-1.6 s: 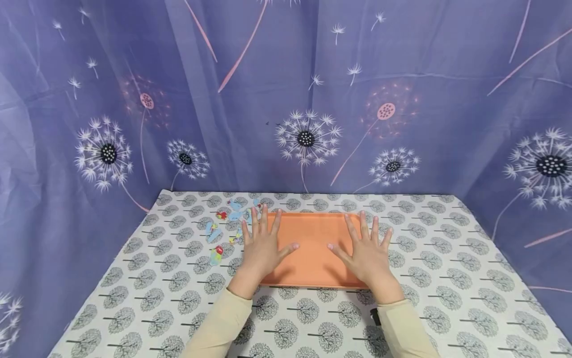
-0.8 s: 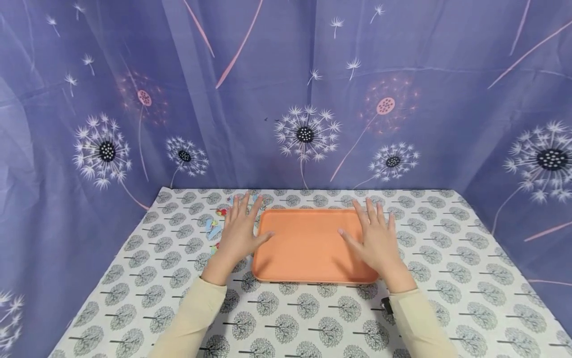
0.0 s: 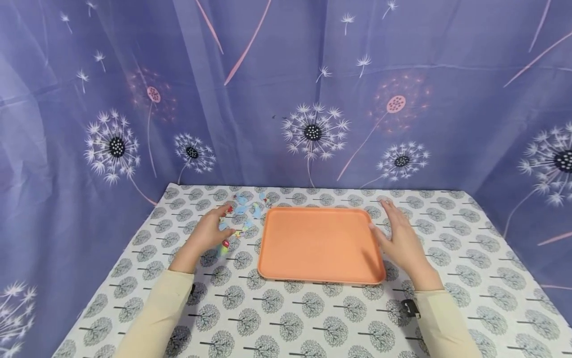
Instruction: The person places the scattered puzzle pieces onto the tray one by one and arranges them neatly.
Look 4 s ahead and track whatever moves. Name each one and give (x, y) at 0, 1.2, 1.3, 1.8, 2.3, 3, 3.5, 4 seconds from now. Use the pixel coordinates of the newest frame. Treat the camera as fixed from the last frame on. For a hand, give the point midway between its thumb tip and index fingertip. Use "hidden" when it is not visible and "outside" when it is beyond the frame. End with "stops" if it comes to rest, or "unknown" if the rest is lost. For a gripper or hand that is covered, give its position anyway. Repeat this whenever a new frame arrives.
green and red puzzle piece: (225, 247) (225, 247) (225, 246) (226, 244) (228, 244) (258, 229) (292, 220) (321, 215)
left hand: (235, 218) (226, 244) (226, 245) (227, 245) (228, 239) (257, 222) (292, 214) (321, 211)
right hand: (379, 212) (378, 227) stops

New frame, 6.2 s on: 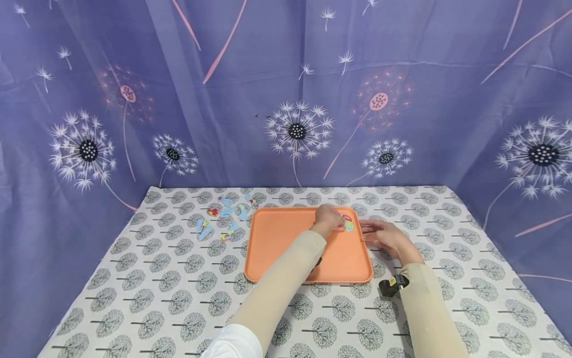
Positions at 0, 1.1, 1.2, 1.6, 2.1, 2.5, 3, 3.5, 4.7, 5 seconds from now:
blue puzzle piece with yellow end: (228, 232) (228, 232) (228, 232) (228, 232) (228, 232) (228, 232) (231, 231) (231, 231) (258, 216) (281, 211)
left hand: (346, 221) (313, 203) (305, 201) (266, 199) (231, 214) (229, 224) (235, 230) (234, 230) (261, 211) (284, 207)

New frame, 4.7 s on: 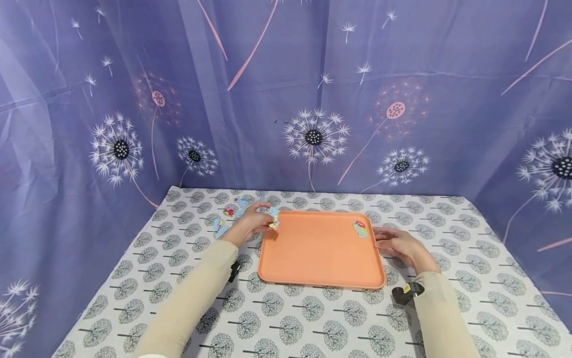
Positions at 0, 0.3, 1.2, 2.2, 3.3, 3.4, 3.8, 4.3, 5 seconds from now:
blue puzzle piece with yellow end: (273, 218) (295, 213) (337, 219) (344, 227) stops
left hand: (276, 213) (298, 210) (339, 217) (344, 225) (319, 210) (311, 206) (269, 201) (224, 205) (219, 223)

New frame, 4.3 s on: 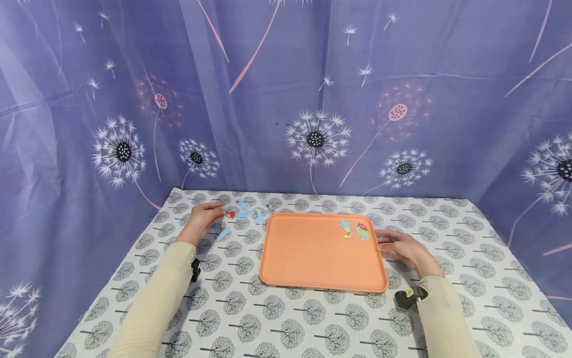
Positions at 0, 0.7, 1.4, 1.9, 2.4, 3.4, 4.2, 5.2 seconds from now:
blue puzzle piece with yellow side tab: (219, 227) (219, 227) (220, 223) (235, 214) (269, 206) (326, 220) (331, 228) (331, 228)
left hand: (225, 207) (221, 224) (222, 223) (234, 212) (268, 202) (327, 216) (332, 225) (291, 204)

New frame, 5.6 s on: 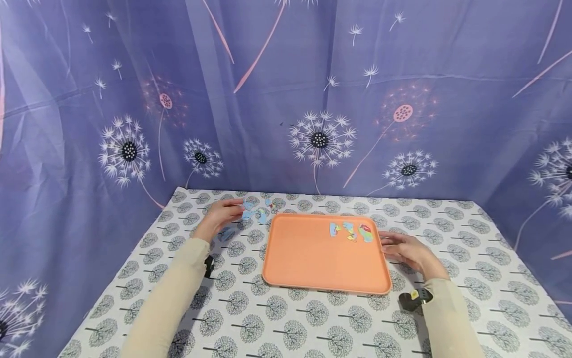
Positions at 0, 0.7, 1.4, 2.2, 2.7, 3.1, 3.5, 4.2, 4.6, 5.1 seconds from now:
narrow light blue puzzle piece: (227, 235) (227, 235) (229, 232) (231, 228) (257, 218) (282, 214) (298, 213) (320, 222) (321, 226) (321, 227)
left hand: (247, 205) (230, 227) (232, 232) (234, 223) (259, 213) (285, 209) (300, 209) (323, 218) (323, 224) (323, 224)

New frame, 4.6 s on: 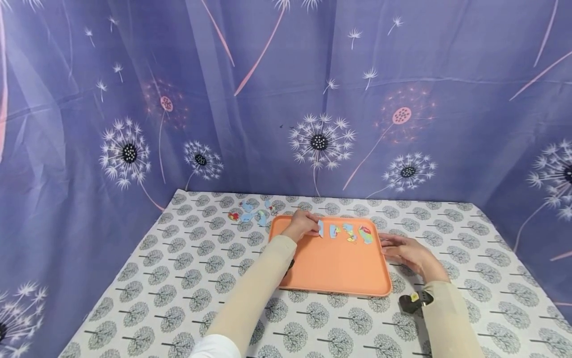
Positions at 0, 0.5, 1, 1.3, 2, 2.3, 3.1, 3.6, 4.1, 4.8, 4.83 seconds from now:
wide light blue puzzle piece: (262, 218) (262, 218) (262, 218) (262, 218) (262, 218) (262, 218) (263, 215) (262, 212) (264, 209) (293, 216) (294, 215)
left hand: (323, 226) (323, 226) (323, 225) (321, 217) (279, 201) (265, 206) (265, 215) (264, 213) (265, 209) (294, 216) (296, 216)

